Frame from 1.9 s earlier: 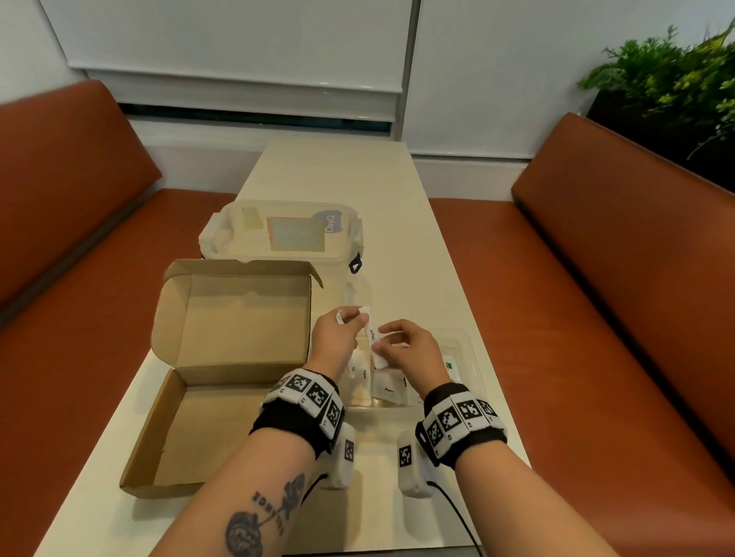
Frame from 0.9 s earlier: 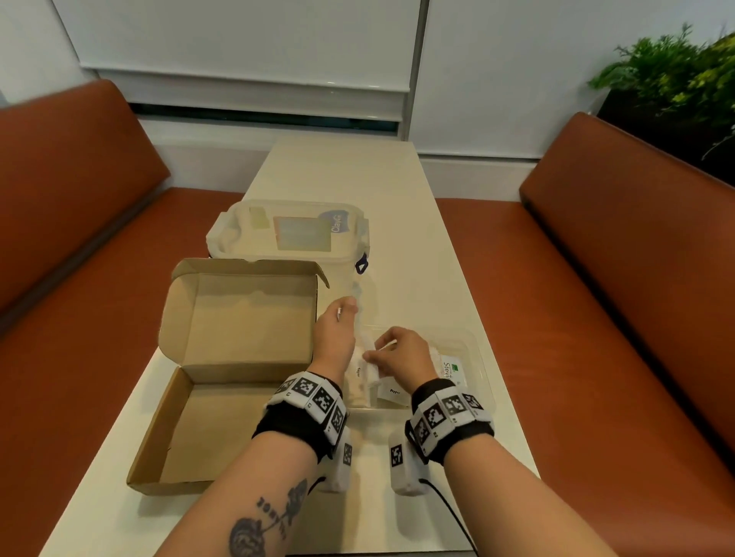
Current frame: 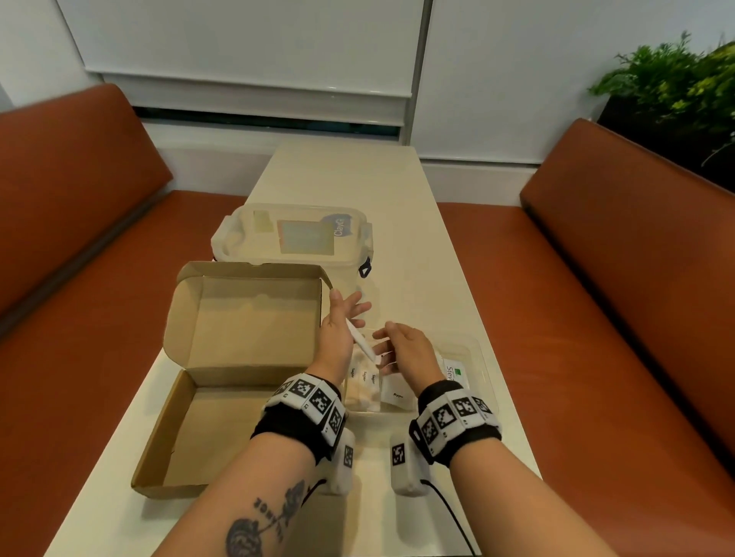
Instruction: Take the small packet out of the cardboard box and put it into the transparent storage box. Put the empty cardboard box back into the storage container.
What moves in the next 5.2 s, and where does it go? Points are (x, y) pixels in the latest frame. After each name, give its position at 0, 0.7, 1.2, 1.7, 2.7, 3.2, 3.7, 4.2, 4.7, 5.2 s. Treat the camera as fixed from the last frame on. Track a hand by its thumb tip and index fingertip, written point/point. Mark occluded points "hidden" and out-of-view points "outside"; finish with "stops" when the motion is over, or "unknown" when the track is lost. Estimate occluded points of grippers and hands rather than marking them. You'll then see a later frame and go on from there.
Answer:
small white stick packet: (362, 341) (355, 347) (375, 326) (383, 310) (375, 373) (383, 378) hidden hidden hidden hidden
brown cardboard box: (238, 374) (238, 374) (238, 374) (238, 374) (238, 374) (238, 374) (238, 374) (249, 383) (214, 376) (206, 386)
left hand: (332, 290)/(363, 291) (326, 295)/(352, 297) (363, 302)/(366, 313) (357, 317)/(367, 317) (339, 352)/(355, 318) (345, 353)/(362, 318) (375, 314)/(381, 301) (156, 281)/(132, 289) (74, 308)/(152, 317) (129, 327)/(150, 335)
right hand: (386, 325)/(372, 340) (367, 355)/(361, 347) (394, 322)/(386, 313) (398, 290)/(396, 291) (374, 385)/(375, 361) (375, 398)/(380, 362) (370, 341)/(371, 337) (298, 311)/(316, 314) (318, 268)/(275, 287) (274, 297)/(252, 309)

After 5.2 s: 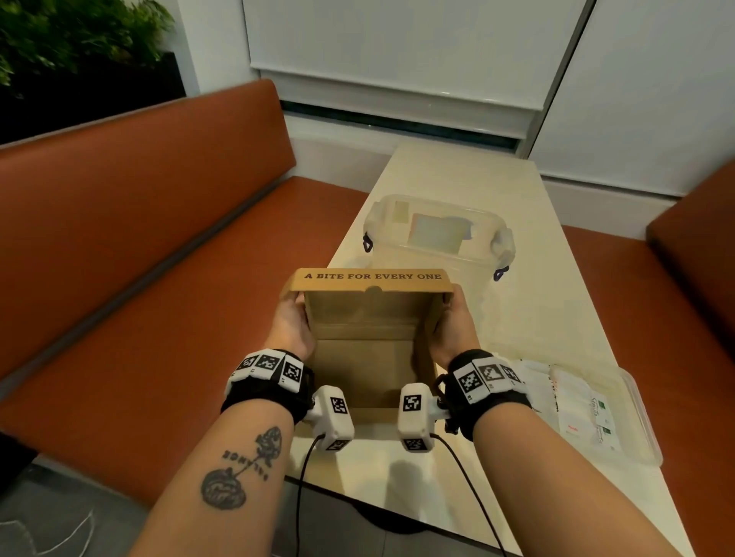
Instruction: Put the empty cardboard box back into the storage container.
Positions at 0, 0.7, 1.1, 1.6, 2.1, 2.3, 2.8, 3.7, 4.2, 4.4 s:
brown cardboard box: (371, 345) (379, 360) (373, 357) (373, 357) (369, 353) (363, 336) (419, 227) (437, 221) (437, 230) (437, 233)
left hand: (309, 281)/(329, 291) (320, 322)/(315, 299) (324, 327)/(307, 319) (326, 331)/(314, 360) (324, 333)/(316, 351) (316, 323)/(307, 349) (358, 215)/(351, 225) (397, 207)/(395, 199) (412, 224)/(410, 215) (412, 227)/(409, 222)
right hand: (436, 280)/(417, 286) (431, 317)/(431, 321) (424, 329)/(422, 333) (421, 335)/(426, 344) (411, 338)/(422, 350) (406, 324)/(414, 324) (469, 237)/(474, 224) (479, 223)/(482, 211) (458, 236)/(461, 238) (460, 243)/(455, 242)

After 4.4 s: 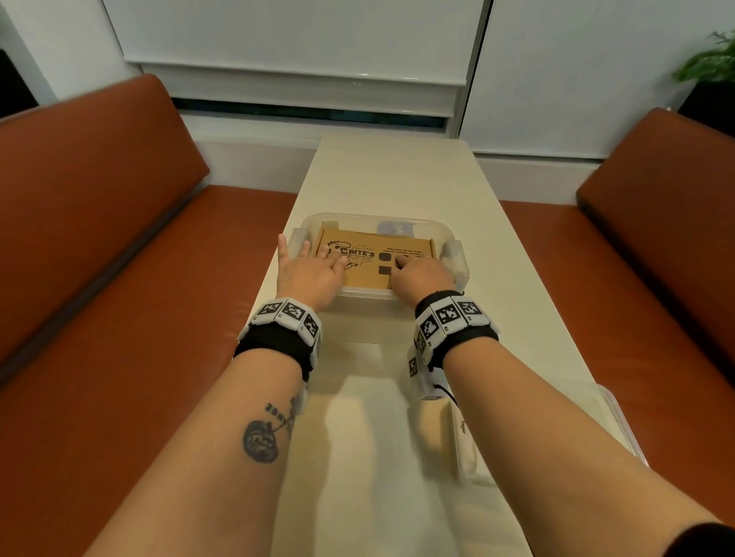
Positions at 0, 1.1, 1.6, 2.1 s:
shallow transparent storage box with packets: (544, 433) (520, 433) (513, 429) (435, 424)
left hand: (341, 256)/(339, 246) (451, 380)/(437, 387) (427, 385)/(429, 391) (349, 385)/(353, 396)
right hand: (402, 266)/(397, 262) (597, 394)/(591, 385) (609, 425)/(597, 429) (527, 414)/(516, 415)

